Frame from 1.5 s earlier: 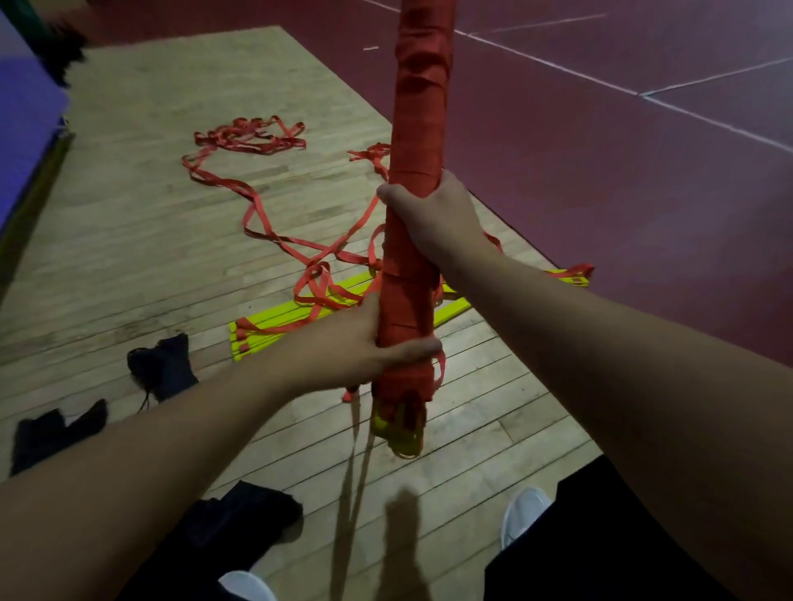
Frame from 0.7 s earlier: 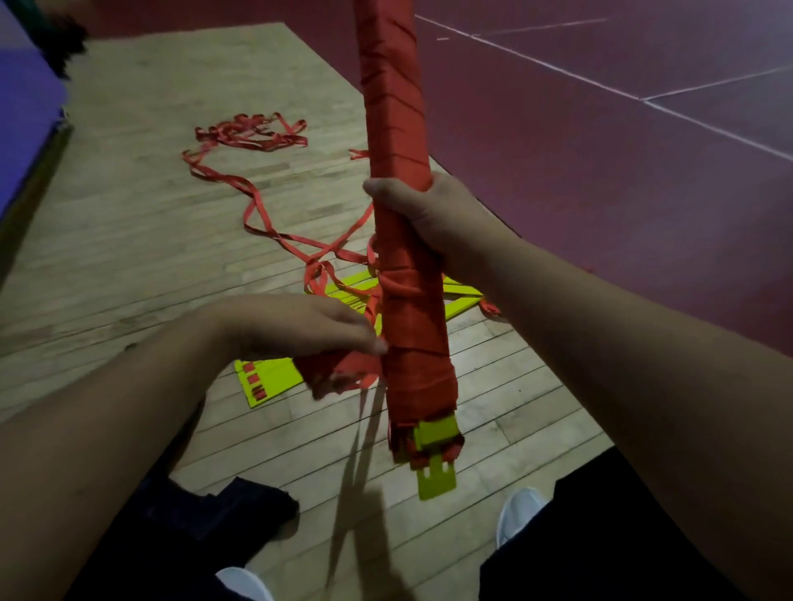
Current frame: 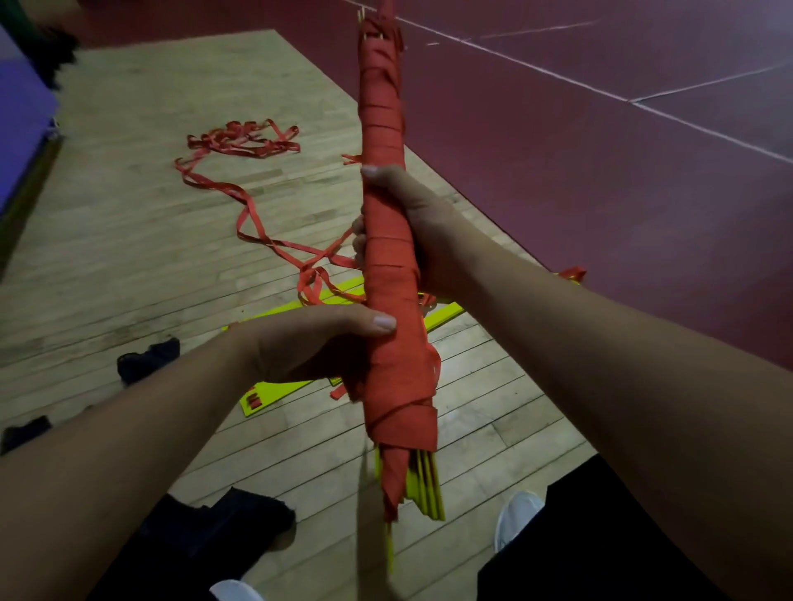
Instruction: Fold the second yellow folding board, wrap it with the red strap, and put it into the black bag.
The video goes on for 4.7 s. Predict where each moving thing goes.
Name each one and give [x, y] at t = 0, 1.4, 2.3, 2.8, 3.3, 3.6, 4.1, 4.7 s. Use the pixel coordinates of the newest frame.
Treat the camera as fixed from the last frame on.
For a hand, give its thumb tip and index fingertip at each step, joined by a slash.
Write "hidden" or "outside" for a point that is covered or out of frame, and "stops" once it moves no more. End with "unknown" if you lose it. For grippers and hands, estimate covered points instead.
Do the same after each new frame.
yellow folding board wrapped in red strap: [390, 263] [369, 256] [370, 264] [377, 284] [353, 278] [374, 289] [365, 263] [356, 265]
left hand: [385, 352]/[413, 356] [405, 321]/[365, 344] [408, 311]/[355, 339] [389, 372]/[388, 366] [395, 322]/[369, 311] [375, 346]/[399, 352] [401, 336]/[376, 330] [394, 323]/[353, 351]
right hand: [354, 179]/[356, 209] [345, 212]/[351, 229] [333, 195]/[347, 223] [338, 193]/[333, 226] [347, 169]/[343, 210] [344, 174]/[335, 217] [332, 179]/[348, 205] [305, 194]/[322, 228]

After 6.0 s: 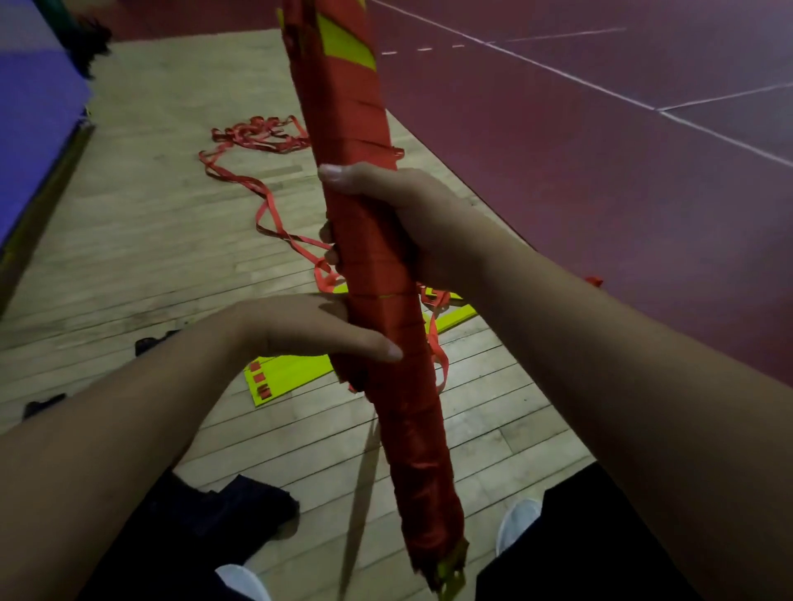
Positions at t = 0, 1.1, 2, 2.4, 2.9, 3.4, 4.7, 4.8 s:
yellow folding board wrapped in red strap: [375, 273] [375, 267] [382, 287] [333, 252] [340, 255] [323, 260] [288, 236] [293, 221]
left hand: [397, 359]/[414, 343] [399, 313]/[374, 321] [416, 315]/[388, 318] [329, 224]/[343, 234] [299, 201]/[330, 259] [290, 181]/[303, 203] [231, 186]/[284, 222] [218, 192]/[283, 244]
right hand: [323, 187]/[327, 212] [329, 170]/[353, 202] [343, 162]/[366, 195] [362, 242]/[351, 318] [332, 294]/[362, 293] [322, 219]/[306, 301] [286, 207]/[290, 295] [293, 199]/[314, 270]

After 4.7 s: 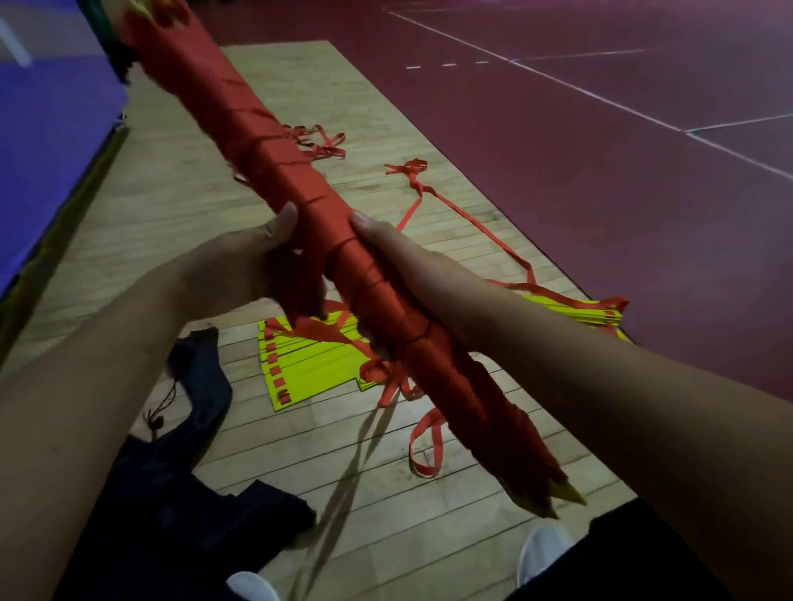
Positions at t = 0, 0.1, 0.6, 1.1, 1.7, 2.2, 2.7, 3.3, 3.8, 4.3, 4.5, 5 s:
yellow folding board wrapped in red strap: [341, 248] [347, 233] [360, 258] [395, 301] [370, 291] [359, 285] [386, 291] [361, 284] [362, 286] [348, 263] [352, 261] [376, 284]
left hand: [297, 198]/[331, 232] [287, 204]/[328, 254] [349, 217]/[335, 241] [337, 226]/[335, 308] [344, 199]/[352, 238] [320, 192]/[332, 222] [300, 179]/[316, 236] [287, 175]/[324, 188] [301, 160]/[321, 222] [275, 166]/[316, 195] [278, 155]/[326, 194] [373, 242]/[369, 279]
right hand: [346, 220]/[338, 306] [352, 213]/[363, 283] [340, 288]/[366, 299] [356, 302]/[378, 315] [341, 289]/[346, 315] [341, 269]/[373, 292] [348, 288]/[374, 302] [350, 242]/[325, 290] [326, 296]/[363, 270] [344, 262]/[347, 280] [340, 255]/[341, 285] [337, 307]/[383, 271]

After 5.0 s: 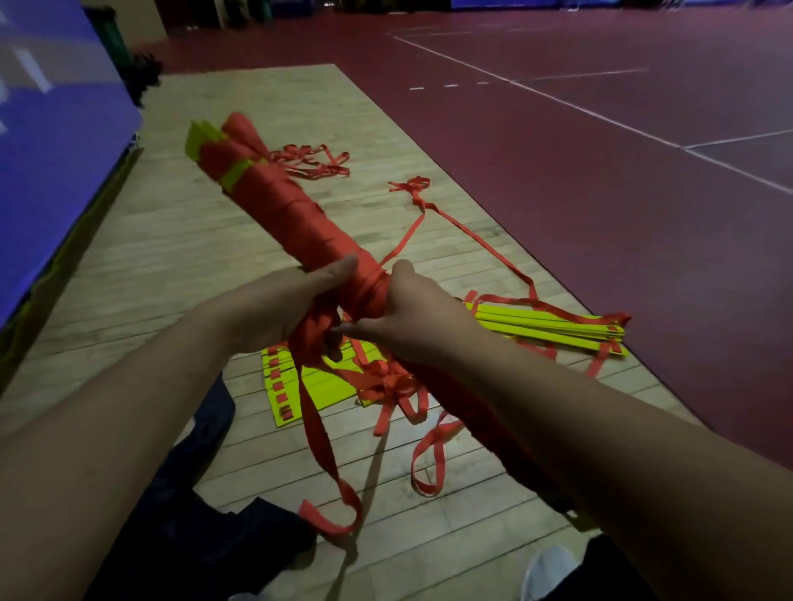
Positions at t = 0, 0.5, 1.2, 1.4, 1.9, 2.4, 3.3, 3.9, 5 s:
yellow folding board wrapped in red strap: [375, 304] [339, 305] [348, 291] [332, 271] [369, 283] [352, 283] [342, 278] [356, 276] [328, 252]
left hand: [372, 265]/[370, 298] [302, 203]/[311, 225] [357, 245]/[362, 267] [309, 208]/[332, 221] [353, 239]/[360, 284] [328, 209]/[350, 235] [341, 232]/[354, 248] [378, 258]/[371, 304] [379, 250]/[369, 280]
right hand: [338, 326]/[383, 291] [338, 265]/[322, 343] [337, 310]/[372, 300] [341, 288]/[320, 334] [349, 312]/[389, 289] [347, 313]/[334, 332] [354, 289]/[334, 321] [375, 336]/[394, 314] [356, 314]/[383, 293]

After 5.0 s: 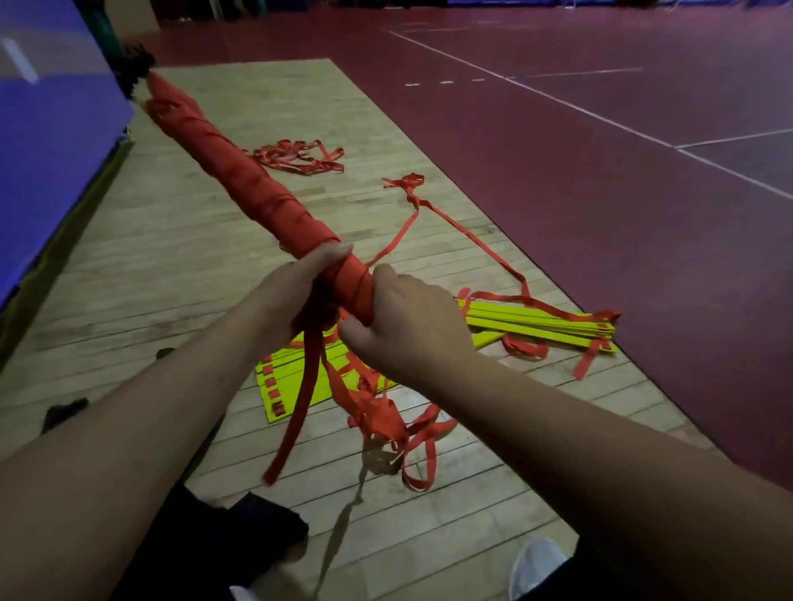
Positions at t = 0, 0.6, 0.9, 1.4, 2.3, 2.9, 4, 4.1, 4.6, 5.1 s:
yellow folding board wrapped in red strap: [316, 248] [318, 220] [308, 235] [280, 212] [267, 187] [315, 180] [305, 190] [297, 188] [250, 188] [229, 183]
left hand: [367, 246]/[358, 275] [326, 245]/[350, 280] [367, 248]/[355, 275] [312, 240]/[340, 233] [316, 242]/[340, 244] [337, 251]/[346, 261] [325, 259]/[314, 263] [328, 203]/[320, 256] [298, 243]/[325, 256] [305, 213]/[293, 233]
right hand: [344, 310]/[372, 288] [341, 297]/[367, 304] [337, 302]/[371, 280] [321, 287]/[324, 319] [337, 275]/[328, 305] [340, 279]/[373, 278] [346, 281]/[385, 286] [348, 286]/[383, 264] [331, 305]/[345, 309] [312, 313]/[353, 281]

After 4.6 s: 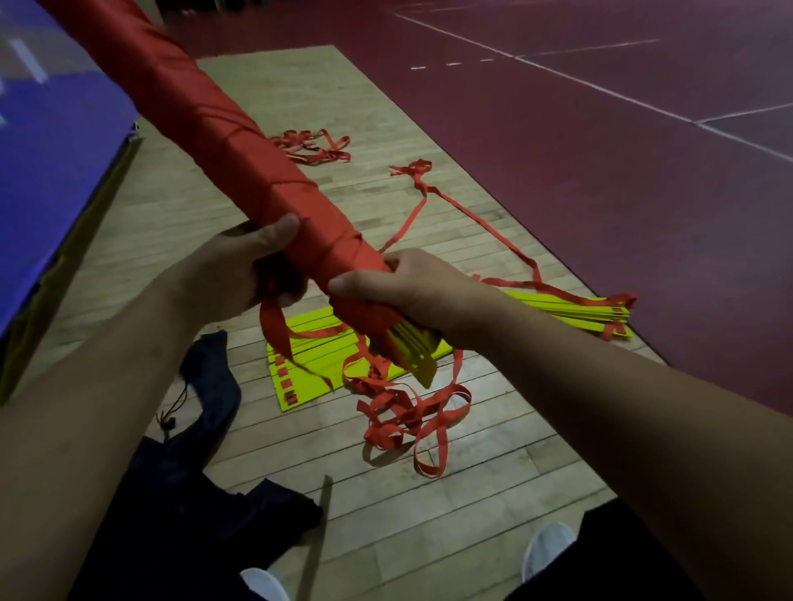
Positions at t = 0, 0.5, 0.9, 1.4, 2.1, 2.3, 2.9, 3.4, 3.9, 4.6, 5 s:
yellow folding board wrapped in red strap: [248, 174] [227, 170] [255, 179] [267, 186] [290, 189] [256, 197] [310, 197] [262, 210] [315, 195] [304, 211] [333, 238]
left hand: [297, 228]/[328, 242] [304, 198]/[295, 220] [294, 220]/[322, 233] [346, 226]/[323, 253] [344, 238]/[348, 259] [345, 245]/[331, 260] [327, 237]/[331, 270] [288, 245]/[321, 241] [328, 251]/[322, 258] [308, 249]/[308, 272] [311, 262]/[310, 268]
right hand: [335, 292]/[349, 296] [317, 300]/[357, 268] [345, 330]/[343, 325] [340, 307]/[379, 273] [358, 313]/[383, 303] [323, 299]/[361, 278] [334, 303]/[370, 297] [318, 284]/[329, 301] [338, 284]/[377, 274] [309, 277]/[327, 291] [316, 279]/[345, 306]

